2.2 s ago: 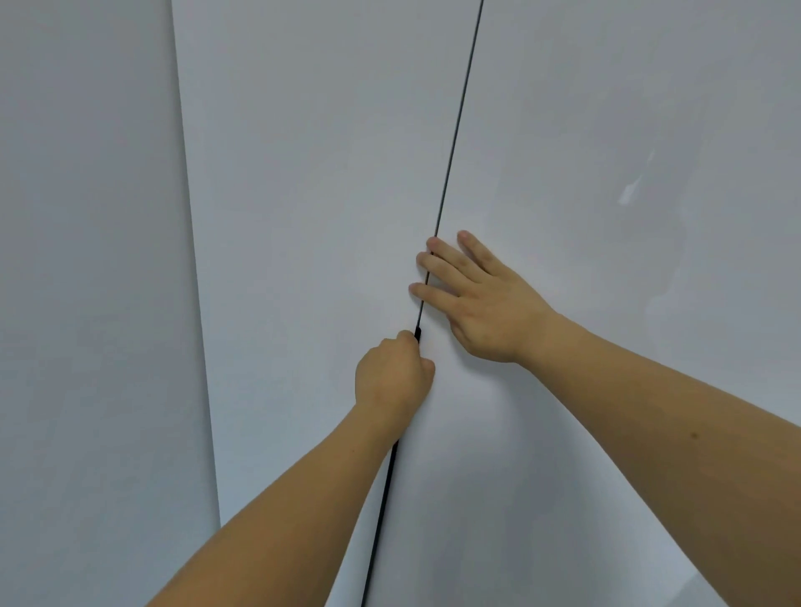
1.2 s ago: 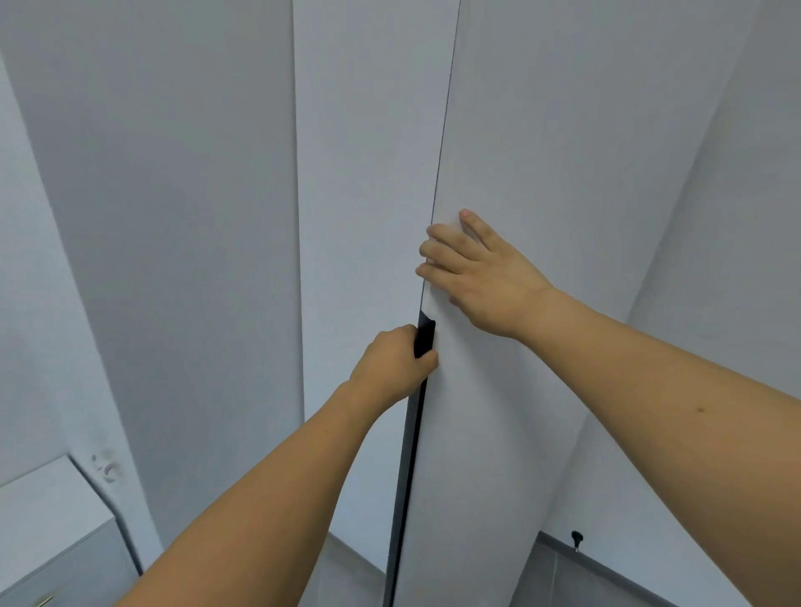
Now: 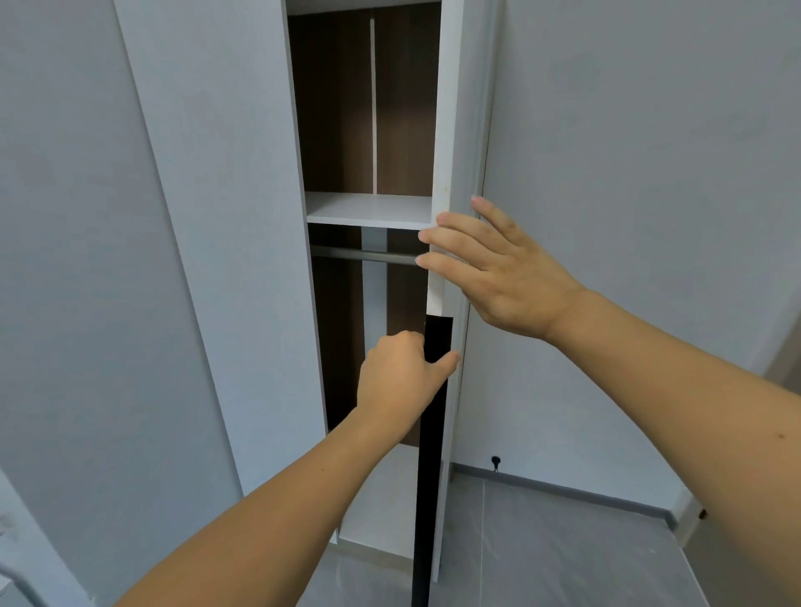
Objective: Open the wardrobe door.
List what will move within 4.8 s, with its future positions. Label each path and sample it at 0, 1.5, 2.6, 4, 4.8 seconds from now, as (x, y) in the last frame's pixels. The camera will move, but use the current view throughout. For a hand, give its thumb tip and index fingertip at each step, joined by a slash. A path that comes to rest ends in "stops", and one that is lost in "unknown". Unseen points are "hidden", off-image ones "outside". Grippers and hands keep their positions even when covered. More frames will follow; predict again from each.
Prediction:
white wardrobe door with black handle: (453, 275) (405, 251) (405, 251) hidden hidden
plain white wardrobe door: (244, 250) (252, 226) (218, 241) (81, 270) (56, 270)
left hand: (456, 348)/(425, 369) (314, 252)/(260, 229) (258, 278)/(216, 246) (37, 302)/(40, 294) (3, 299)/(14, 298)
right hand: (470, 262)/(427, 248) (304, 194)/(307, 188) (225, 204)/(231, 204) (15, 230)/(56, 210) (23, 255)/(47, 233)

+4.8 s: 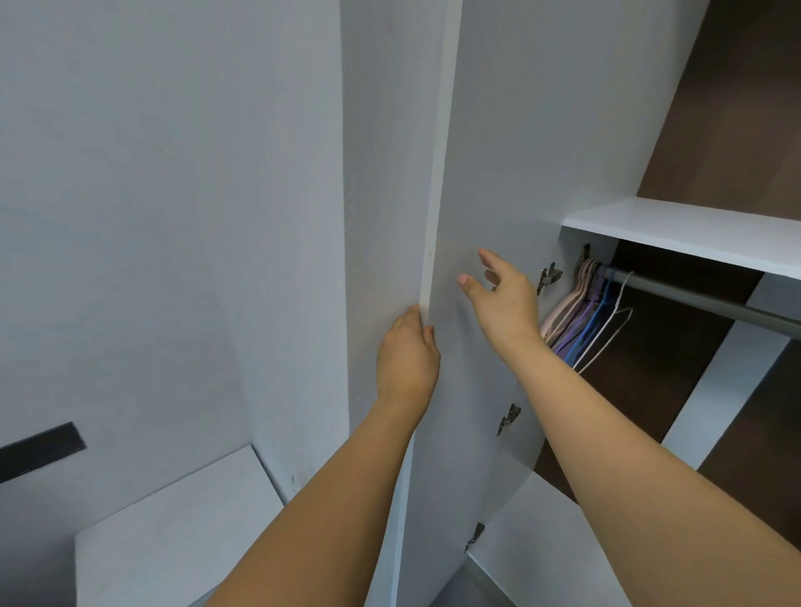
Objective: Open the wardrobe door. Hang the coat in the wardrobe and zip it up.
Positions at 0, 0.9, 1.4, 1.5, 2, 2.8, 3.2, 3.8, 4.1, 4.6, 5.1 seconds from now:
plain white wardrobe door: (482, 300) outside stops
left hand: (425, 324)/(428, 321) outside unknown
right hand: (460, 275)/(481, 248) outside unknown

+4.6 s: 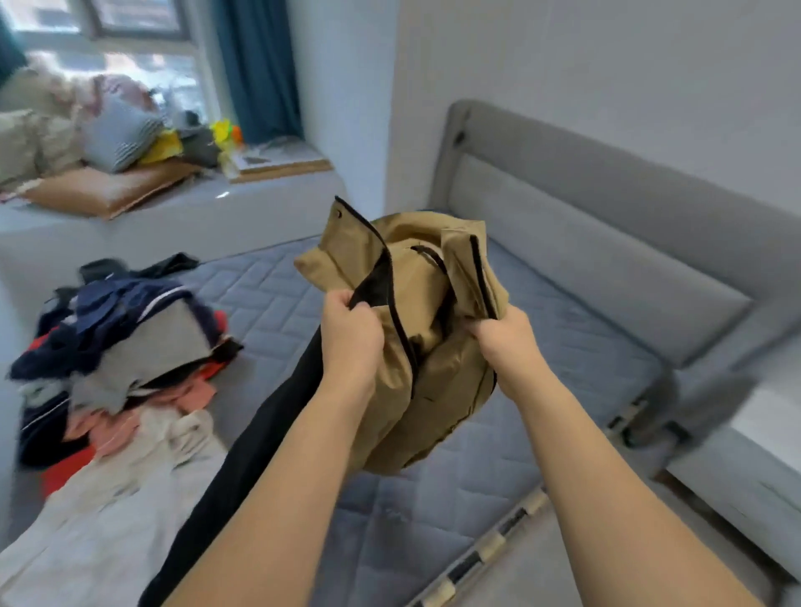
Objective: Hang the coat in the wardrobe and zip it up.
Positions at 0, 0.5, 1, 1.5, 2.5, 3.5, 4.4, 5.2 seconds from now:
khaki and black coat: (400, 363) outside outside outside hidden hidden hidden hidden
left hand: (357, 303)/(356, 287) outside outside unknown
right hand: (469, 327)/(462, 317) outside outside unknown

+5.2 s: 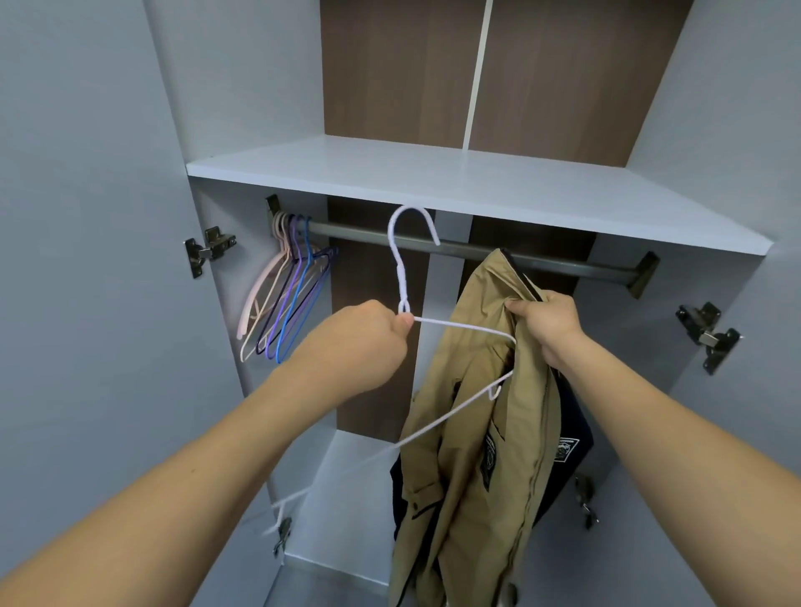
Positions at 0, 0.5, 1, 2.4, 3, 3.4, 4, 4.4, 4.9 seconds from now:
khaki and black coat: (482, 444) (456, 421) (477, 417) (433, 450) (411, 421) (406, 414) (346, 378) (336, 357) (330, 372)
pale lilac clothes hanger: (400, 369) (412, 368) (450, 315) (439, 345) (446, 292) (398, 278) (335, 259) (339, 255) (360, 288)
left hand: (406, 309)/(382, 349) (412, 328)/(403, 368) (413, 313)/(397, 294) (373, 298)/(379, 301) (391, 294)/(398, 264) (395, 288)/(386, 284) (327, 267)/(327, 265) (328, 269)/(326, 269) (330, 307)/(329, 281)
right hand: (504, 302)/(511, 299) (476, 313)/(469, 314) (518, 280)/(510, 290) (493, 334)/(503, 348) (498, 299)/(487, 304) (450, 304)/(441, 300) (381, 294)/(381, 300) (368, 297)/(365, 299) (359, 328)/(369, 307)

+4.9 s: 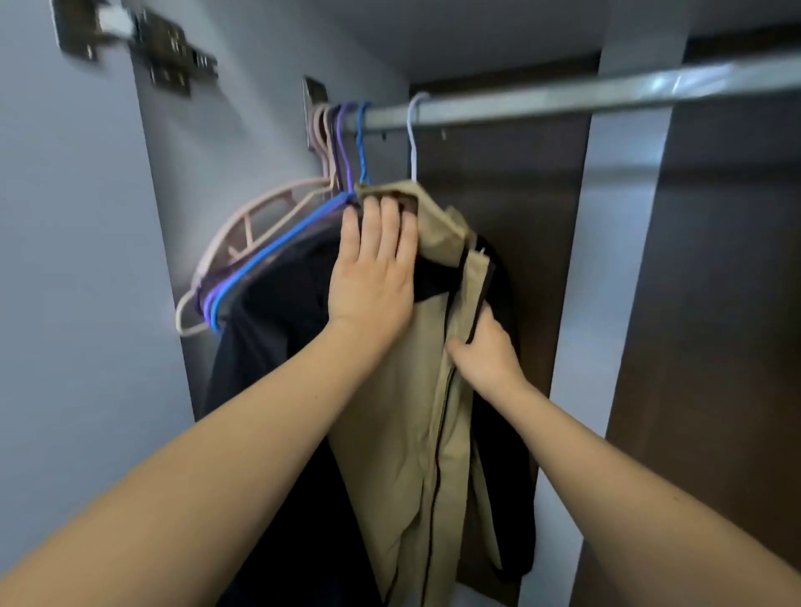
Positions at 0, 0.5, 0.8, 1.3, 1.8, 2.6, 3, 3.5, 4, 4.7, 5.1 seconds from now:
khaki and black coat: (388, 413) (337, 389) (323, 401) (321, 453) (327, 490) (333, 559) (361, 564) (361, 577) (357, 570) (359, 578) (355, 585)
left hand: (395, 259)/(398, 207) (406, 487)/(412, 440) (398, 589)/(403, 556) outside outside/(405, 602) outside outside outside outside outside outside
right hand: (450, 335)/(468, 303) (421, 448)/(456, 409) (433, 503)/(460, 479) (434, 601)/(464, 585) outside outside outside outside outside outside outside

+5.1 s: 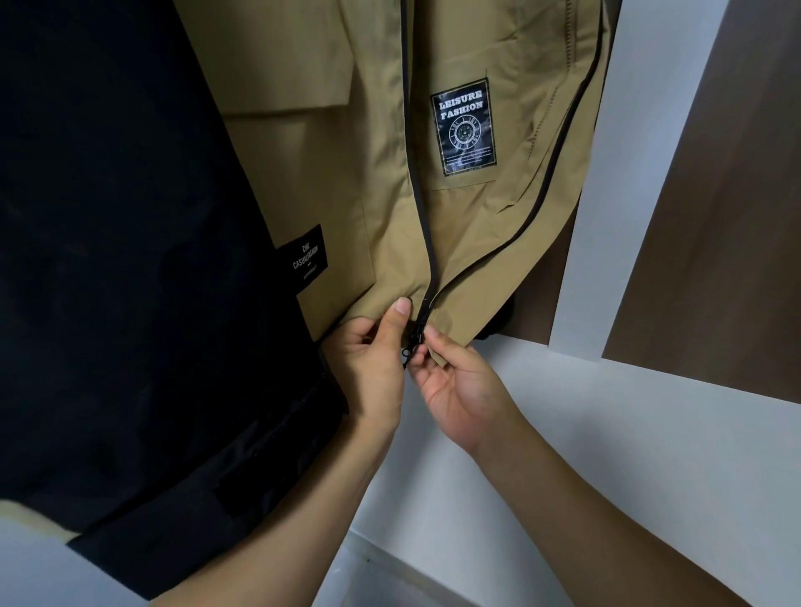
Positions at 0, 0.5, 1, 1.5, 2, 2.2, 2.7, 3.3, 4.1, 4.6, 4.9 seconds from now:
khaki and black coat: (307, 175) (304, 176) (302, 173) (302, 168) (305, 170) (305, 171) (314, 174) (328, 152) (326, 123) (338, 98) (332, 94)
left hand: (403, 300)/(410, 325) (404, 298)/(394, 345) (401, 296)/(387, 350) (406, 293)/(396, 349) (410, 297)/(395, 354) (411, 297)/(402, 349) (412, 318)/(401, 348) (457, 349)/(440, 363) (432, 311)/(421, 323) (452, 253)/(456, 243) (477, 246)/(472, 256)
right hand: (419, 331)/(417, 318) (422, 328)/(421, 314) (421, 327)/(416, 313) (422, 328)/(411, 312) (425, 323)/(410, 306) (426, 320)/(411, 307) (434, 317)/(429, 306) (437, 316)/(434, 316) (461, 323)/(462, 310) (471, 302)/(480, 292) (460, 311)/(474, 314)

